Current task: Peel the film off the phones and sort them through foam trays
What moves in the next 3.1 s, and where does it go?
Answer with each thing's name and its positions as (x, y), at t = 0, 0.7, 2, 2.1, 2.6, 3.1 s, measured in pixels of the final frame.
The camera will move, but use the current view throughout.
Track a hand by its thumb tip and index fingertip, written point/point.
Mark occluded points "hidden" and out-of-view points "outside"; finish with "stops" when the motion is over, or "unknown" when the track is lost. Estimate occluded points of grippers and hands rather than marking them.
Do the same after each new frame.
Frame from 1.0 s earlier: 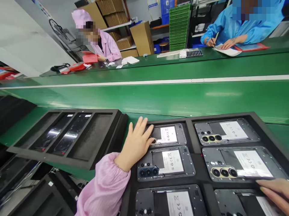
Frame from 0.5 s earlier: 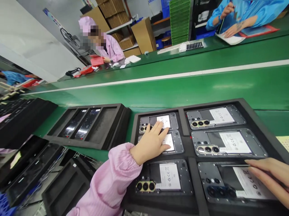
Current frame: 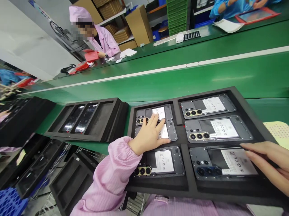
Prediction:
left hand: (167, 140)/(163, 120) (169, 141)/(163, 119) (175, 140)/(181, 141) (181, 140)/(188, 145) (188, 167)/(192, 166) (201, 174)/(201, 165)

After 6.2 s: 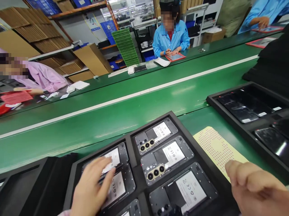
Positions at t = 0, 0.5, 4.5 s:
bunch of six dark phones: (154, 165) (154, 165) (178, 175)
right hand: (279, 180)/(251, 194) (163, 126)/(163, 131) outside/(165, 155)

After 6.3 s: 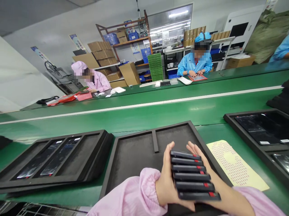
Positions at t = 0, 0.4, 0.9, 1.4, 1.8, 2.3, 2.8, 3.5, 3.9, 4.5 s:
bunch of six dark phones: hidden (184, 162) (180, 166) (176, 167) (176, 168) (176, 167) (174, 157) (175, 153) stops

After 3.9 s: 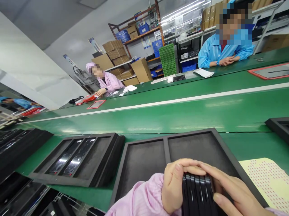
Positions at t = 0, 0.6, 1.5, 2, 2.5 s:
bunch of six dark phones: (198, 196) (197, 193) outside outside outside
left hand: (180, 162)/(199, 163) (175, 166)/(196, 160) (195, 160)/(198, 159) (197, 162)/(201, 164) (192, 158)/(197, 156)
right hand: (215, 191)/(205, 164) (213, 193)/(205, 165) (203, 177)/(197, 151) outside/(207, 197) outside

